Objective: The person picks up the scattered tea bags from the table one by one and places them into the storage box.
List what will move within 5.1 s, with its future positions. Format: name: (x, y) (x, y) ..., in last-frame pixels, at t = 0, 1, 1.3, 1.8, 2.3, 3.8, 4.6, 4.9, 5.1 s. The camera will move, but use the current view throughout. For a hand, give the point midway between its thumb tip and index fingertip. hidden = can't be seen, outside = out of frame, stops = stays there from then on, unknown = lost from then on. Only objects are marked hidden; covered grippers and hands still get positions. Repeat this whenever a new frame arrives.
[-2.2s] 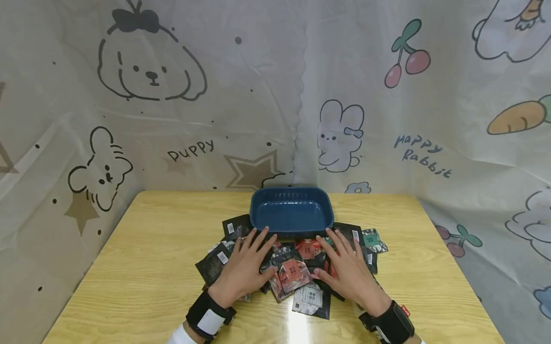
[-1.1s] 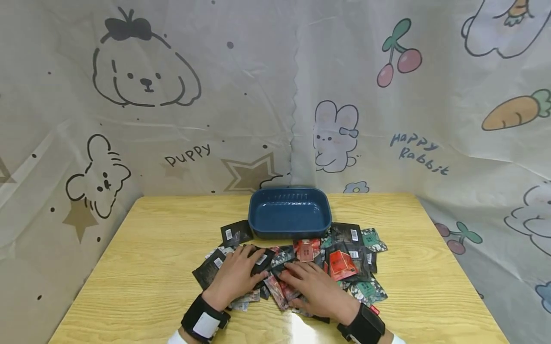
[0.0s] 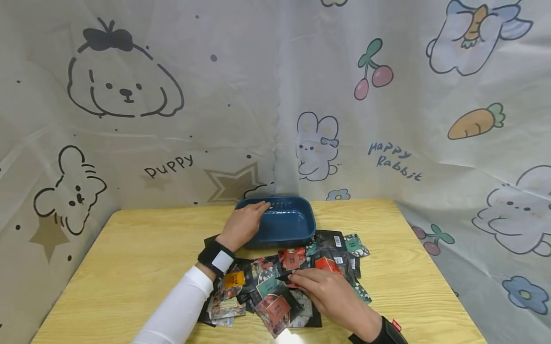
black tea bag with barcode: (266, 207) (259, 229) (259, 229) (259, 229) (259, 229) hidden hidden hidden hidden
tea bag with salmon-red label: (293, 276) (279, 220) (278, 230) stops
tea bag with orange label: (234, 280) (234, 280) (234, 280) (240, 271) (243, 255) (259, 233) stops
tea bag with salmon-red label: (293, 259) (293, 259) (293, 259) (290, 260) (286, 259) (304, 222) (291, 226) stops
left hand: (263, 211) (247, 259) (247, 278) (239, 273) (236, 252) (259, 235) (255, 298) (261, 305) (261, 305)
right hand: (290, 279) (270, 221) (274, 231) (282, 265) (280, 263) (304, 222) (286, 240) (283, 260) (281, 272)

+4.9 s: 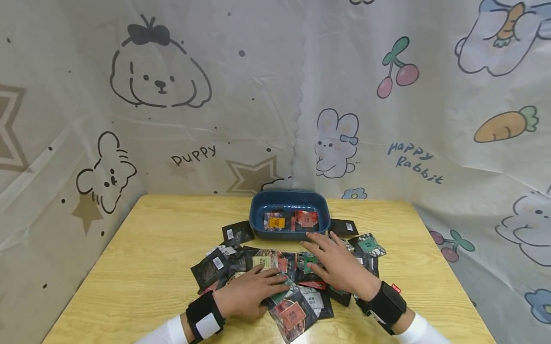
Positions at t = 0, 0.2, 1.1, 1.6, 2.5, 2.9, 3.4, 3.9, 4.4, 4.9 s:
tea bag with salmon-red label: (292, 317) (292, 317) (286, 315) (308, 247) (302, 222) stops
tea bag with teal-green label: (281, 292) (281, 292) (290, 291) (292, 286) (270, 210) (278, 197) (280, 216) stops
bright red tea bag: (343, 272) (343, 272) (343, 272) (343, 272) (343, 272) (343, 272) (339, 274) (340, 261) (329, 221) (304, 209)
left hand: (273, 292) (274, 292) (273, 287) (277, 285) (263, 213) (275, 197) (280, 213) (266, 259) (262, 253) (260, 257)
right hand: (297, 252) (294, 263) (278, 315) (301, 248) (313, 226) (327, 254) (324, 270) (331, 257) (321, 219) (295, 206)

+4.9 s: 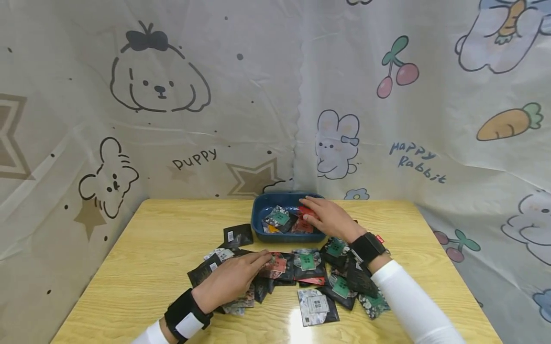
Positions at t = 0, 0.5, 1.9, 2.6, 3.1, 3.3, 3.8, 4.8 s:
tea bag with pale yellow label: (266, 258) (276, 212) (289, 216) stops
tea bag with teal-green label: (336, 248) (336, 248) (336, 248) (340, 229) (320, 203) (309, 200) (308, 221) (308, 221)
black tea bag with barcode: (238, 235) hidden (239, 234) (246, 235) (242, 230) (237, 235) (249, 216) (273, 215)
left hand: (261, 259) (269, 216) (232, 232) (245, 236) (236, 231) (232, 233) (242, 216) (247, 220)
right hand: (296, 208) (315, 221) (324, 251) (336, 230) (318, 206) (305, 203) (312, 213) (327, 228)

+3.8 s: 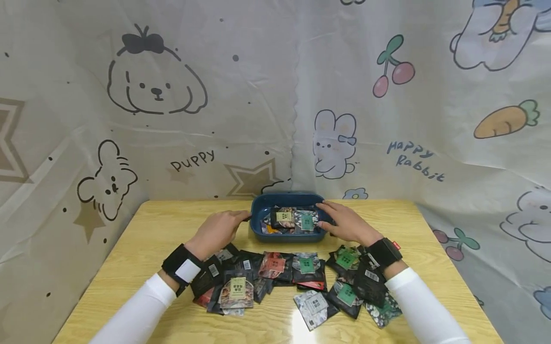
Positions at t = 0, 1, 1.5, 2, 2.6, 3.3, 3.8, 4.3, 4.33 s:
black tea bag with barcode: (247, 217) (271, 216) stops
black tea bag with barcode: hidden (338, 227) (337, 221) (349, 208) (304, 212) (304, 224) stops
black tea bag with barcode: (208, 275) (208, 275) (208, 275) (211, 273) (215, 270) (204, 263) (213, 252) (258, 210) (264, 209)
black tea bag with barcode: (369, 283) (369, 283) (369, 283) (369, 283) (369, 283) (369, 283) (365, 277) (358, 269) (358, 269)
left hand: (240, 216) (245, 220) (221, 256) (230, 258) (224, 259) (211, 262) (209, 248) (253, 212) (256, 211)
right hand: (310, 213) (326, 227) (329, 220) (339, 208) (298, 212) (333, 237) (347, 274) (347, 267) (347, 267)

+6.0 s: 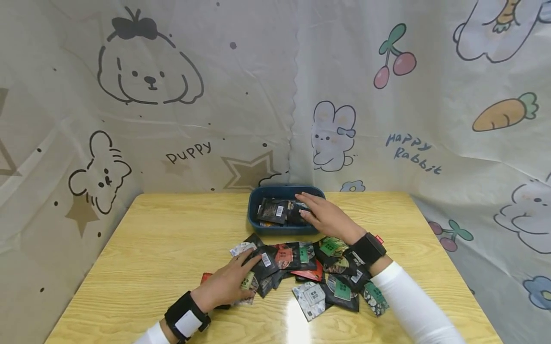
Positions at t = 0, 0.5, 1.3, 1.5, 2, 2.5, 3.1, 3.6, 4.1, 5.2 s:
tea bag with pale yellow label: (248, 281) (244, 270) (270, 207) (281, 203) (272, 211) (272, 211) (272, 211) (272, 211) hidden hidden
tea bag with light green label: (330, 247) (330, 247) (334, 251) (333, 251) (338, 253) (327, 205) (306, 212) stops
black tea bag with barcode: (263, 261) (263, 261) (263, 261) (263, 261) (263, 261) (263, 258) (261, 256) (262, 234) (275, 200) (270, 211)
tea bag with salmon-red label: (285, 255) (285, 255) (285, 255) (285, 255) (285, 255) (285, 255) (285, 255) (285, 255) (286, 261) (302, 238)
left hand: (254, 269) (247, 257) (264, 210) (275, 203) (258, 226) (259, 265) (252, 257) (249, 236) (265, 198) (263, 249)
right hand: (293, 204) (311, 225) (316, 250) (317, 249) (329, 244) (319, 207) (293, 210) (293, 237) (277, 262) (298, 238)

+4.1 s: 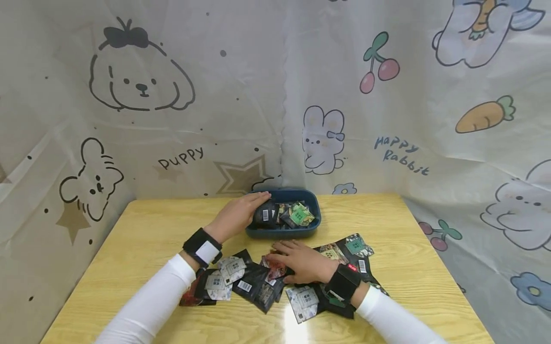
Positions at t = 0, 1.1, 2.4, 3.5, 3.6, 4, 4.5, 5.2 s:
black tea bag with barcode: (266, 203) (262, 214) (262, 214) hidden hidden hidden hidden hidden
tea bag with salmon-red label: (275, 262) (293, 241) (290, 210) stops
black tea bag with barcode: hidden (262, 285) (261, 285) (269, 196) (269, 195) (269, 206) (263, 209) (263, 209)
tea bag with teal-green label: (299, 256) (299, 256) (299, 256) (297, 261) (297, 261) (302, 255) (305, 220) (298, 205)
left hand: (257, 201) (256, 252) (258, 287) (263, 200) (265, 197) (270, 205) (267, 250) (271, 297)
right hand: (270, 264) (290, 240) (290, 213) (293, 259) (294, 259) (304, 255) (304, 221) (286, 202)

